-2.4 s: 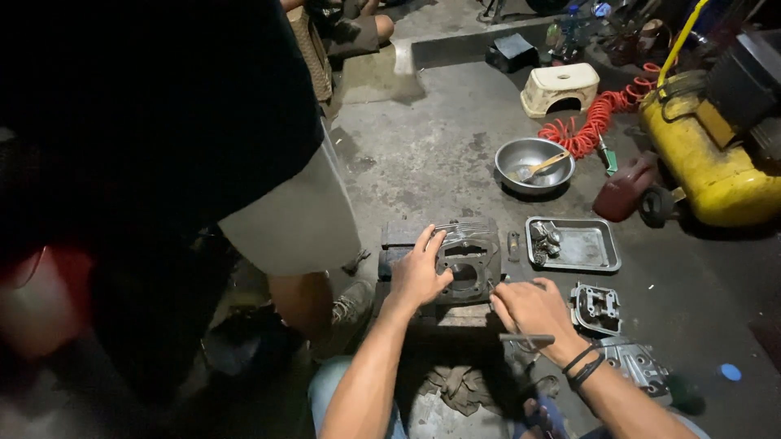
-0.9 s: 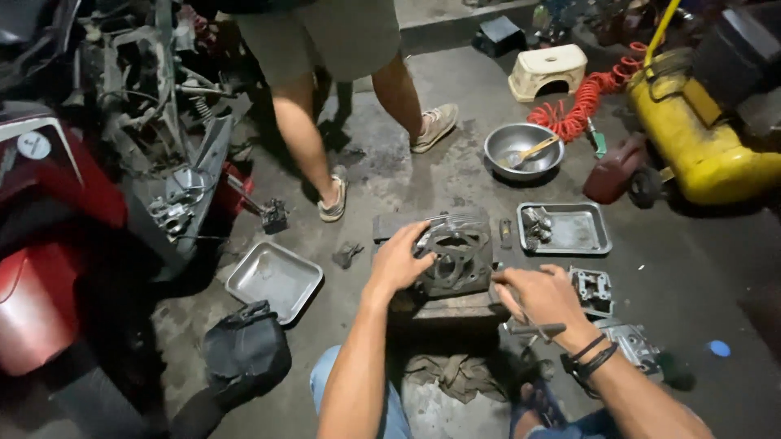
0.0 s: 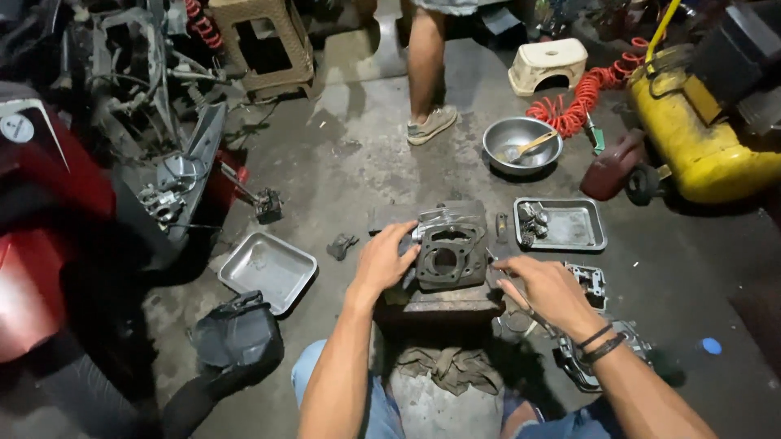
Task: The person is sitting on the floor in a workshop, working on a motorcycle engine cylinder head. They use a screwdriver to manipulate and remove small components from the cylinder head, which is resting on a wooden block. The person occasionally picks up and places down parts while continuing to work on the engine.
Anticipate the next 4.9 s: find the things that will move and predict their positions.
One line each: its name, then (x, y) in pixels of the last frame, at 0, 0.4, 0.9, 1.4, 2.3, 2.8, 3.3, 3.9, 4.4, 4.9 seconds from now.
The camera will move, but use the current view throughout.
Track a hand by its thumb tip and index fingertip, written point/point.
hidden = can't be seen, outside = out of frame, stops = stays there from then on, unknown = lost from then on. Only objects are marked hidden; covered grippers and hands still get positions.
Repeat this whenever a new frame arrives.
metal T-handle screwdriver: (522, 296) (512, 271) (526, 267) (531, 271) (526, 273) (526, 273) (526, 273) stops
left hand: (417, 249)/(416, 223) (410, 267)/(408, 232) (415, 264)/(408, 231) (422, 268)/(408, 232) stops
right hand: (502, 280)/(498, 271) (488, 258)/(485, 246) (511, 256)/(507, 246) (515, 261)/(512, 249) (511, 263)/(509, 250) (512, 264)/(509, 252) stops

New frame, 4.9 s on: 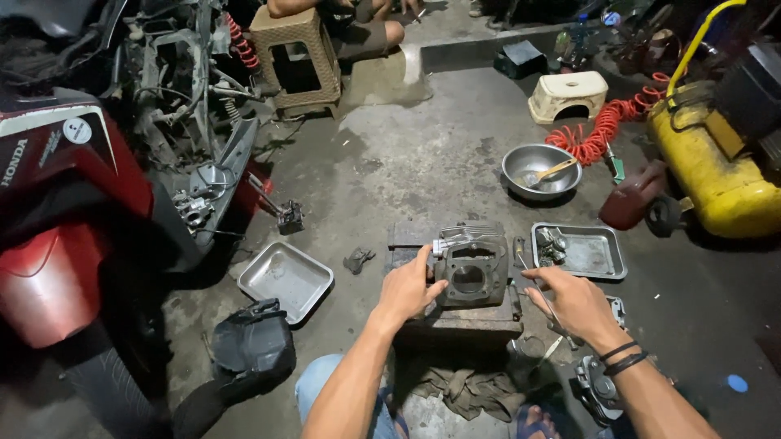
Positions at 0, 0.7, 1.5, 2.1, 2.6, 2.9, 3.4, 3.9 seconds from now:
metal T-handle screwdriver: (545, 301) (547, 297) (511, 290) (562, 282) (529, 291) (543, 286) (544, 289) (537, 281)
right hand: (531, 291)/(528, 278) (527, 289)/(526, 271) (523, 283)/(519, 270) (527, 266)/(521, 262) (514, 273)/(510, 266) (529, 271)/(525, 262) (525, 274)/(521, 265) (519, 263)/(512, 256)

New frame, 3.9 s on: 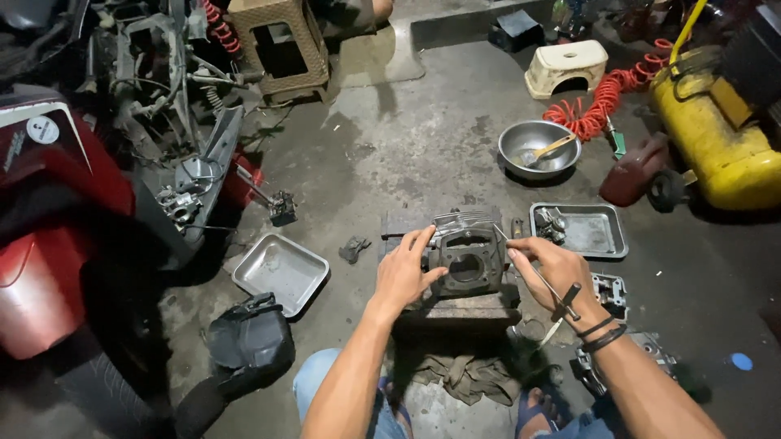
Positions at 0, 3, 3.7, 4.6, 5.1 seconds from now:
metal T-handle screwdriver: (535, 270) (552, 262) (543, 263) (507, 238) (529, 240)
right hand: (515, 251)/(507, 244) (536, 257)/(532, 245) (523, 248)/(520, 234) (487, 221)/(482, 207) (503, 216)/(501, 204)

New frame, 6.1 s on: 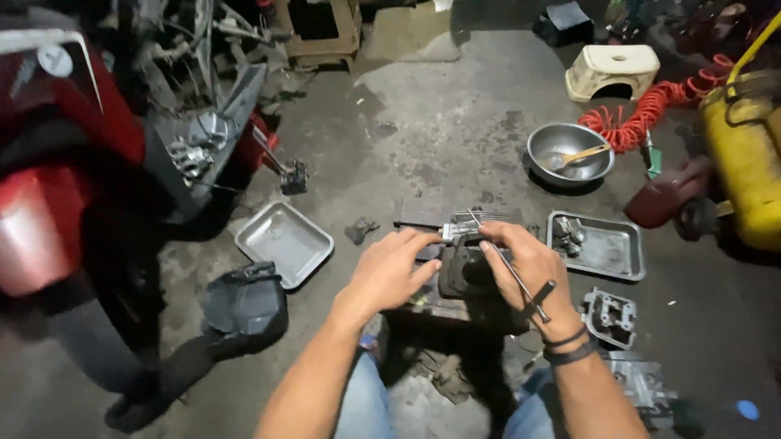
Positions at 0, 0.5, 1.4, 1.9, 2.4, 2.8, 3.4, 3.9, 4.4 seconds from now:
metal T-handle screwdriver: (508, 265) (499, 287) (484, 289) (486, 290) (489, 292) (494, 287) (496, 300) (522, 297) (528, 291)
left hand: (435, 262)/(438, 239) (430, 278)/(428, 251) (437, 276)/(439, 237) (435, 274)/(440, 236) (435, 274)/(440, 237) (435, 275)/(439, 238) (438, 276)/(448, 240) (431, 278)/(450, 239) (434, 269)/(447, 229)
right hand: (485, 241)/(482, 232) (475, 266)/(476, 262) (463, 269)/(461, 266) (463, 270)/(461, 268) (462, 275)/(462, 272) (474, 274)/(473, 271) (474, 273)/(473, 268) (501, 270)/(501, 262) (502, 269)/(502, 266)

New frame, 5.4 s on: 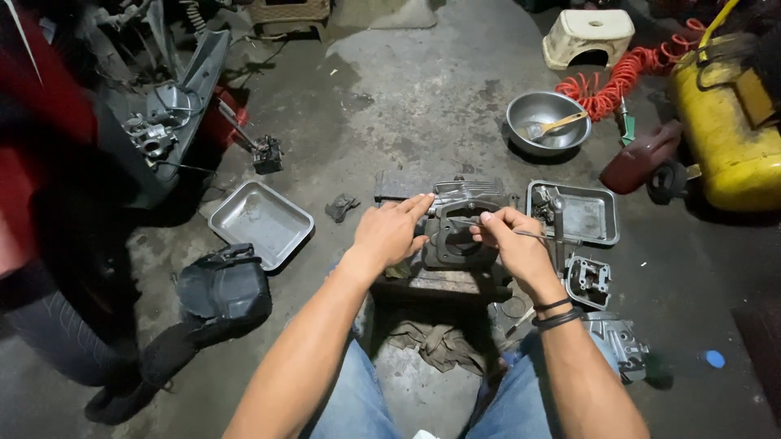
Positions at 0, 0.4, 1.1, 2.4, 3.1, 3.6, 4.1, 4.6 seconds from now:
metal T-handle screwdriver: (522, 233) (515, 233) (515, 232) (501, 240) (498, 239) stops
right hand: (480, 214)/(476, 226) (474, 216)/(474, 224) (471, 216)/(469, 226) stops

